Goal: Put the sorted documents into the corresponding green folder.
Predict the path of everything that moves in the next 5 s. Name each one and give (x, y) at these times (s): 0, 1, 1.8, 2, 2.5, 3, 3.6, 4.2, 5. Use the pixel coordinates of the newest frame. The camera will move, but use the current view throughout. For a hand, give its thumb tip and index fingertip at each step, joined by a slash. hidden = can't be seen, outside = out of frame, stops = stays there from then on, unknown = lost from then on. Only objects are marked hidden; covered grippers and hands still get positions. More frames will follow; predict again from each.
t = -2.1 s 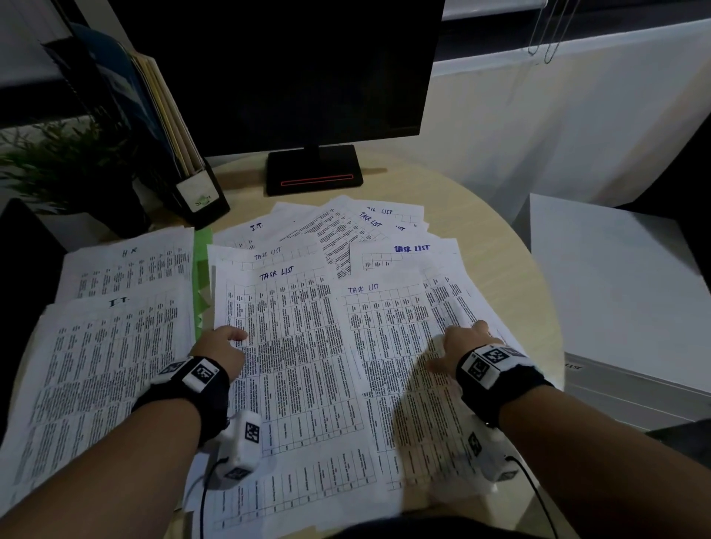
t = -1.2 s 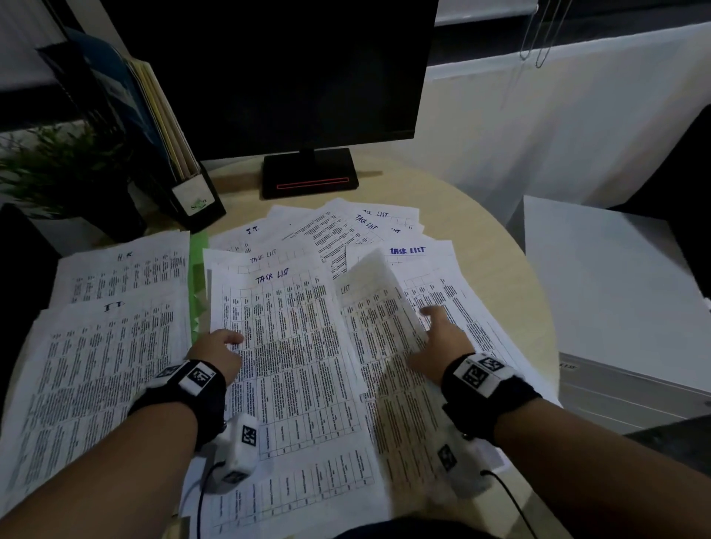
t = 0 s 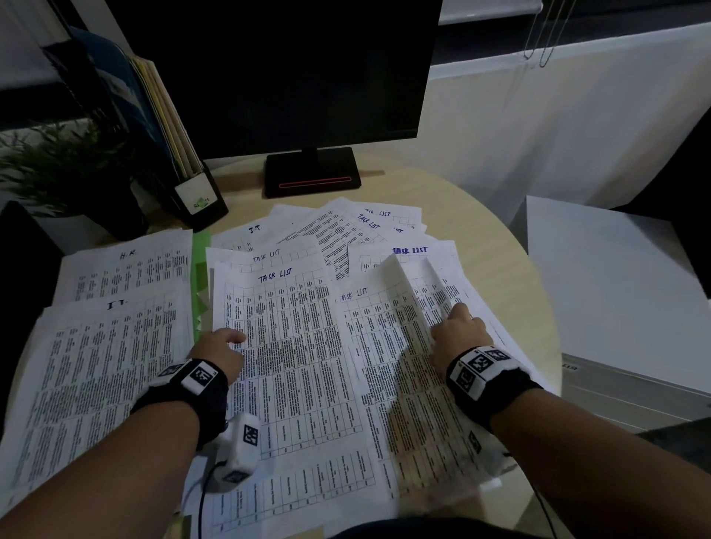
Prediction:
thin bunch of TASK LIST sheets: (400, 378) (397, 379) (398, 380) (397, 379) (399, 379) (390, 376) (354, 252) (313, 379) (313, 379)
left hand: (228, 356)/(243, 335) (231, 355)/(242, 335) (231, 354)/(243, 335) (232, 354)/(243, 335) (231, 354)/(244, 336) (232, 354)/(243, 337) (241, 346)/(213, 304) (265, 359)/(217, 309) (258, 351)/(266, 338)
right hand: (438, 350)/(440, 345) (421, 350)/(434, 346) (432, 353)/(440, 351) (442, 350)/(447, 347) (431, 343)/(441, 344) (406, 343)/(404, 303) (420, 253)/(414, 215) (409, 344)/(453, 306) (419, 350)/(468, 329)

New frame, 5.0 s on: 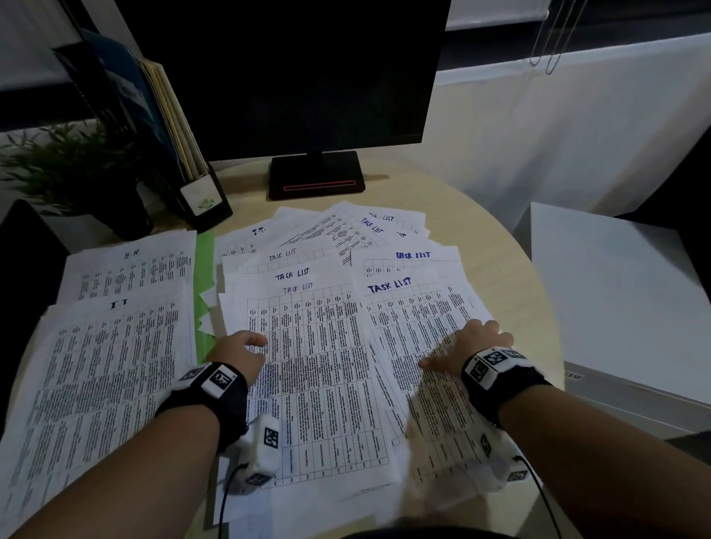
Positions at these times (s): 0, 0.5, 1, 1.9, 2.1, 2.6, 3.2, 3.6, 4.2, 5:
few TASK LIST sheets with bold heading: (424, 372) (430, 365) (391, 375) (427, 377) (400, 376) (423, 369) (406, 370) (411, 372) (417, 370) (405, 358)
right hand: (420, 356)/(470, 335) (431, 359)/(471, 335) (403, 343)/(407, 350) (446, 344)/(447, 346) (416, 354)/(415, 352) (458, 355)/(476, 343) (422, 351)/(424, 339) (419, 350)/(423, 342) (435, 363)/(453, 346) (415, 343)/(416, 320)

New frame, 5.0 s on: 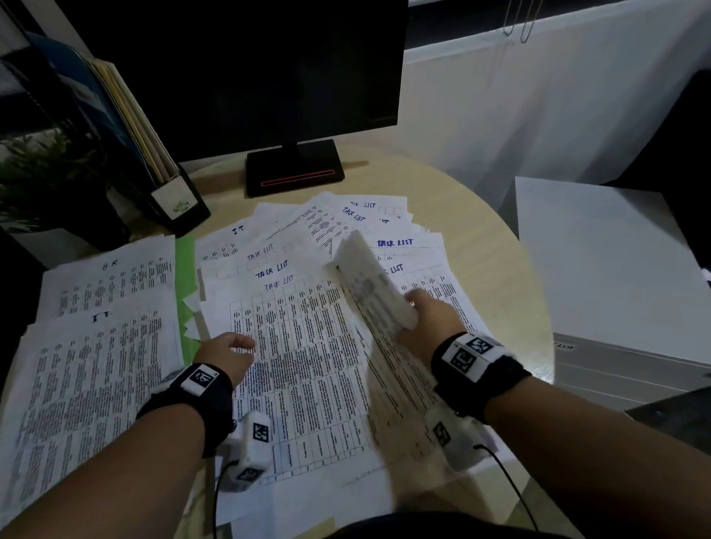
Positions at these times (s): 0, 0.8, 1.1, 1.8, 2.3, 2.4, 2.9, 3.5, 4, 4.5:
few TASK LIST sheets with bold heading: (394, 345) (412, 361) (395, 279) (327, 367) (316, 381) stops
pair of TASK LIST sheets: (442, 291) (442, 291) (442, 291) (442, 291) (442, 291) (400, 354) (407, 360) (403, 367) (405, 346) (405, 172)
left hand: (249, 354)/(253, 346) (249, 356)/(254, 345) (248, 355)/(255, 344) (253, 322)/(213, 317) (275, 371)/(221, 312) (275, 372)/(223, 312) (273, 369)/(230, 312) (272, 370)/(230, 314) (272, 370)/(231, 316) (278, 369)/(226, 313)
right hand: (403, 329)/(402, 306) (425, 330)/(417, 332) (441, 244)/(429, 236) (378, 317)/(383, 258) (409, 340)/(454, 292) (415, 345)/(466, 293) (421, 344)/(463, 309) (438, 317)/(426, 284) (434, 341)/(436, 333) (468, 185)/(449, 145)

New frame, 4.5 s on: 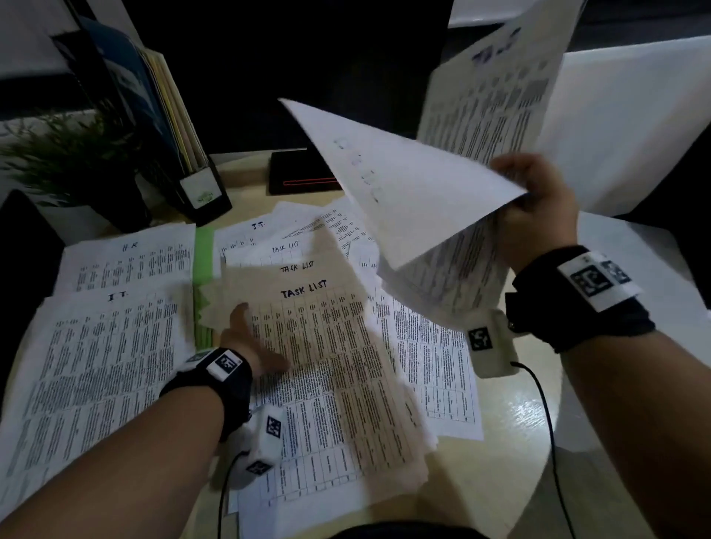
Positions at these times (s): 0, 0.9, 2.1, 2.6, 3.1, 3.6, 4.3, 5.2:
stack of TASK LIST papers: (318, 380) (328, 365) (336, 397) (323, 334) (297, 315) (300, 307) (317, 315) (344, 332)
pair of TASK LIST sheets: (455, 183) (334, 361) (336, 405) hidden hidden hidden hidden hidden
TASK LIST sheet with purple heading: (433, 361) (418, 290) (387, 266) (322, 326) (297, 315) (300, 305) (316, 314) hidden
single TASK LIST sheet: (347, 233) (347, 233) (347, 233) (347, 233) (361, 222) (356, 206) (390, 113) (328, 310)
left hand: (288, 365)/(241, 305) (294, 355)/(245, 306) (268, 314)/(242, 306) (274, 318)/(255, 311) (251, 315)/(222, 312) (262, 313)/(254, 304) (275, 312)/(257, 306) (304, 330)/(287, 298)
right hand: (498, 203)/(485, 164) (412, 320)/(436, 306) (441, 271)/(444, 266) (374, 291)/(384, 288) (397, 247)/(417, 242) (391, 250)/(401, 253) (436, 156)/(433, 156) (384, 286)/(402, 276)

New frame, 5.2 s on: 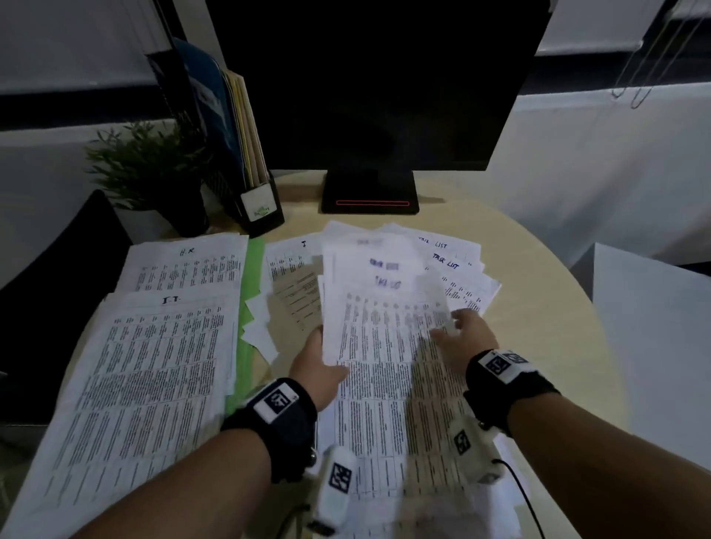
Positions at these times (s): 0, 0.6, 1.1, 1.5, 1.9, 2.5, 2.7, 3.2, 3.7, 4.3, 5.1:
stack of TASK LIST papers: (391, 378) (419, 282) (435, 275) (438, 294) (464, 237) (443, 289) (442, 284) (423, 295) (427, 287) (325, 303) (181, 451)
left hand: (346, 363)/(331, 326) (354, 281)/(335, 270) (388, 277)/(371, 235) (387, 286)/(371, 234) (404, 217)/(389, 178) (388, 270)/(352, 199) (407, 254)/(382, 200) (387, 264)/(379, 218) (382, 271)/(369, 248) (245, 286)/(223, 258) (84, 412)/(79, 390)
right hand: (433, 326)/(452, 317) (474, 281)/(476, 271) (525, 279)/(522, 229) (507, 292)/(529, 238) (525, 227)/(556, 199) (548, 278)/(652, 183) (529, 253)/(650, 131) (504, 255)/(529, 171) (506, 304)/(500, 277) (402, 314)/(402, 304) (204, 470)/(226, 459)

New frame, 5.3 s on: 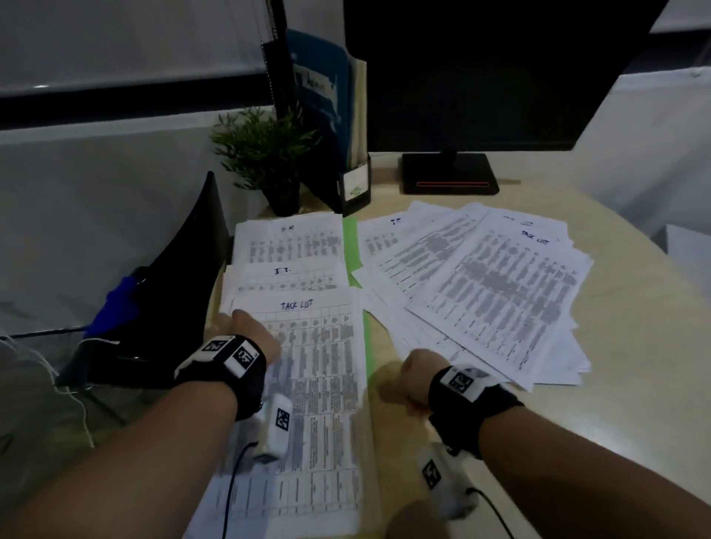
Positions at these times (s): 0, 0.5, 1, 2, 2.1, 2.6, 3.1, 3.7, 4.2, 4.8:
stack of TASK LIST papers: (294, 406) (254, 361) stops
loose pile of mixed printed papers: (475, 291) (443, 293) (444, 307) (495, 322) (504, 328) (524, 345) (622, 321) stops
several TASK LIST sheets: (503, 298) (477, 304) (479, 308) (509, 315) (509, 319) (508, 322) (508, 340) (482, 341) (454, 347) (456, 347)
left hand: (271, 345)/(241, 331) (453, 290)/(423, 262) (477, 312)/(420, 282) (483, 330)/(447, 269) (489, 340)/(451, 276) (514, 372)/(448, 316) (529, 351)/(506, 338) (545, 338)/(540, 342) (537, 307)/(486, 329) (522, 327)/(524, 323)
right hand: (381, 389)/(404, 396) (560, 338)/(579, 318) (555, 326)/(587, 319) (563, 308)/(618, 284) (562, 318)/(611, 284) (614, 321)/(633, 323) (619, 358)/(621, 361) (580, 365)/(561, 353) (577, 355)/(575, 364) (569, 343)/(563, 339)

